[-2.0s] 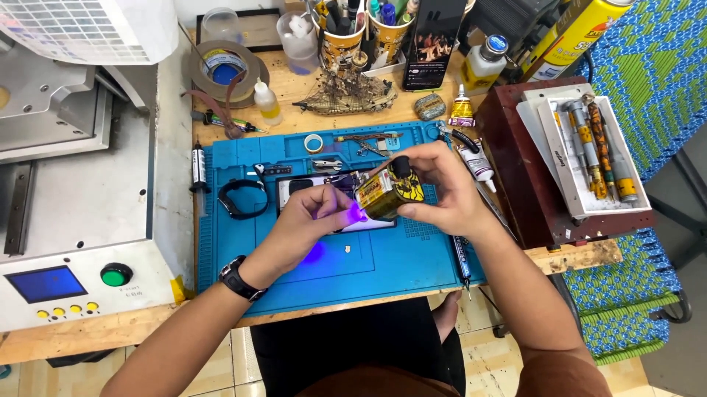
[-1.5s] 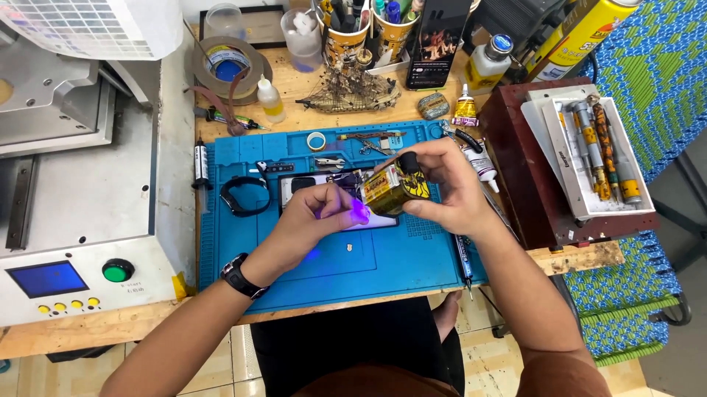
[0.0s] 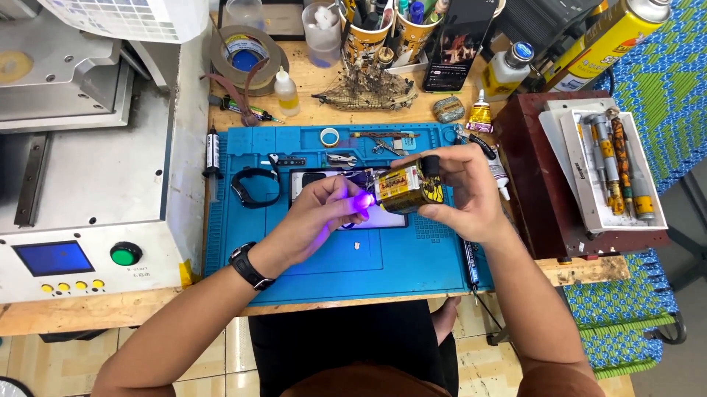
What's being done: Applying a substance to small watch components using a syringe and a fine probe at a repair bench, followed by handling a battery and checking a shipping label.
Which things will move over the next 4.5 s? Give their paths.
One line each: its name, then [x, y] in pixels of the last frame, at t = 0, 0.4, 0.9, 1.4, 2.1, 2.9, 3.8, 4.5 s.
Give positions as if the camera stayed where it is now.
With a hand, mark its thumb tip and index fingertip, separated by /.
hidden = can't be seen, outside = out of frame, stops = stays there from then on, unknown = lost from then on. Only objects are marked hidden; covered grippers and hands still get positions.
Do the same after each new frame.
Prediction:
tiny watch component: [369, 200] [370, 200] [372, 202] [370, 201] [376, 203] [375, 208] stops
left hand: [364, 201]/[331, 208] [364, 202]/[331, 208] [367, 203]/[332, 209] [364, 201]/[331, 209] [368, 205]/[334, 211] [369, 209]/[335, 214] [371, 211]/[333, 216] [372, 214]/[334, 217]

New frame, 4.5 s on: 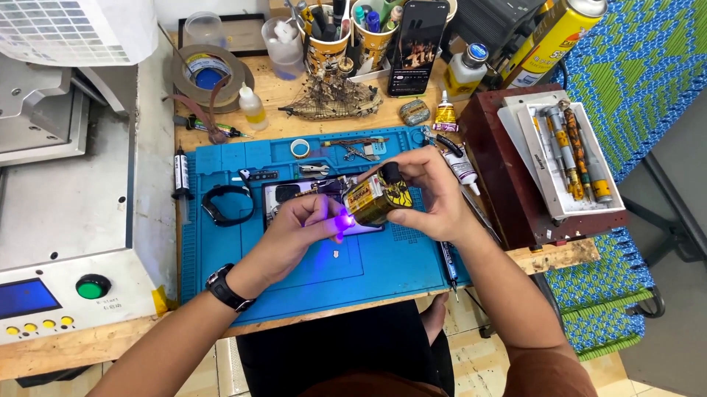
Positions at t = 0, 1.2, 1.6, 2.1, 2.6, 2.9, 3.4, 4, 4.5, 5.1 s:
right hand: [384, 214]/[388, 158] [382, 222]/[386, 162] [384, 223]/[387, 163] [383, 221]/[388, 161] [390, 218]/[397, 160] [385, 219]/[392, 161] [386, 218]/[393, 160] [386, 227]/[392, 170] [392, 228]/[403, 170] [391, 224]/[402, 168]

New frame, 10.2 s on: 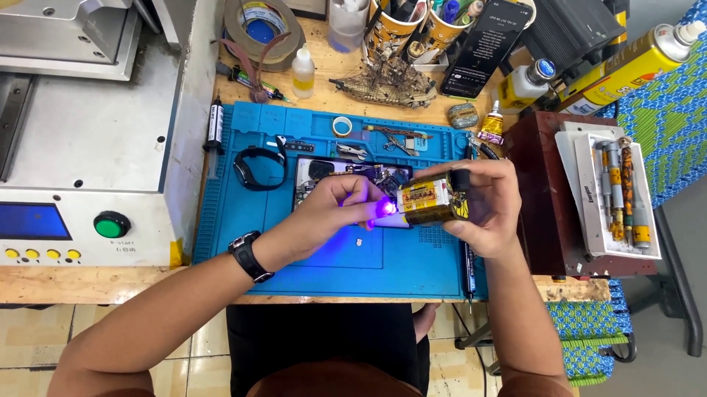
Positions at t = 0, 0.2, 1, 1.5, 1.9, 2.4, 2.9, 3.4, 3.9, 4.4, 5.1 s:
yellow and black UV curing lamp: [433, 198] [435, 197] [428, 204] [429, 204] [428, 209] [437, 200] [456, 189] [473, 186] [488, 183] [462, 209] [462, 217]
left hand: [384, 208]/[346, 209] [385, 208]/[347, 209] [383, 208]/[347, 210] [385, 209]/[347, 211] [383, 209]/[348, 212] [384, 209]/[346, 211] [390, 214]/[352, 212] [358, 211]/[328, 215] [352, 214]/[356, 201] [392, 219]/[360, 217] [395, 231]/[358, 227]
right hand: [443, 227]/[462, 170] [443, 226]/[463, 170] [438, 230]/[456, 173] [436, 232]/[455, 174] [440, 236]/[457, 179] [442, 230]/[464, 171] [468, 216]/[484, 163] [464, 213]/[471, 161] [476, 203]/[501, 151] [458, 242]/[459, 183] [454, 254]/[462, 192]

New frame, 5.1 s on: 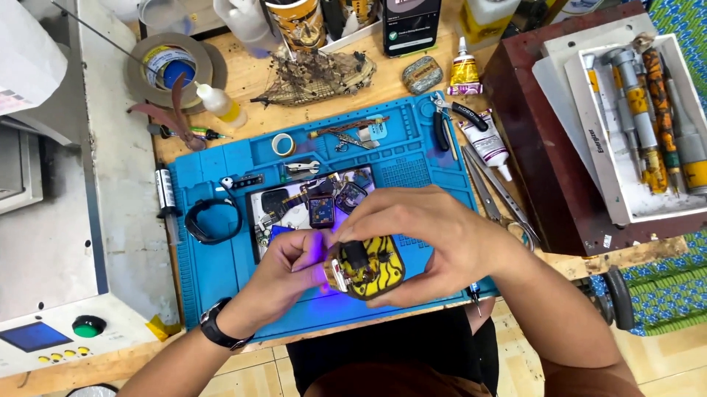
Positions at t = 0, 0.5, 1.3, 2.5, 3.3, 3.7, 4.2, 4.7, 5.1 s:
yellow and black UV curing lamp: [365, 266] [427, 171] [407, 182] [429, 164] [462, 143] [430, 171] [362, 240] [356, 247] [358, 253]
tiny watch component: hidden [369, 265] hidden hidden hidden [344, 209] [341, 239] [350, 247] [353, 258]
left hand: [335, 269]/[299, 273] [357, 267]/[344, 265] [435, 273]/[478, 266] outside outside [337, 214]/[332, 188] [329, 244]/[337, 206] [340, 256]/[346, 220] [350, 262]/[347, 235]
right hand: [369, 310]/[349, 240] [431, 204]/[451, 116] [427, 216]/[473, 147] [434, 170]/[430, 125] [479, 129]/[469, 97] [436, 202]/[432, 90] [399, 274]/[410, 186] [397, 278]/[405, 189] [403, 281]/[403, 193]

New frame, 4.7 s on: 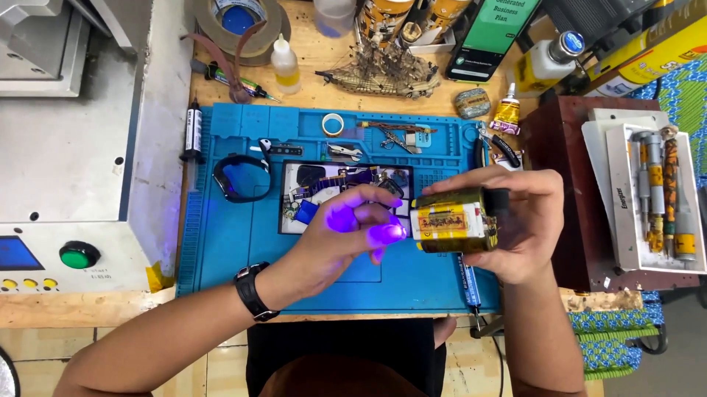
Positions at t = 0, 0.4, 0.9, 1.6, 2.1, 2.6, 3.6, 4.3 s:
yellow and black UV curing lamp: [455, 222] [453, 227] [452, 226] [452, 230] [450, 224] [449, 229] [453, 178] [452, 183]
tiny watch component: [400, 230] [401, 240] [403, 242] [402, 241] [401, 237] [400, 237] [386, 210] [395, 213]
left hand: [393, 235]/[397, 205] [401, 243]/[398, 218] [401, 246]/[394, 230] [396, 242]/[390, 229] [395, 241]/[390, 230] [395, 240]/[395, 223] [377, 211]/[383, 206] [387, 219]/[398, 209]
right hand: [462, 263]/[497, 184] [466, 267]/[490, 187] [461, 266]/[481, 188] [461, 268]/[483, 190] [460, 263]/[484, 185] [461, 267]/[481, 187] [434, 196]/[454, 156] [464, 270]/[486, 248]

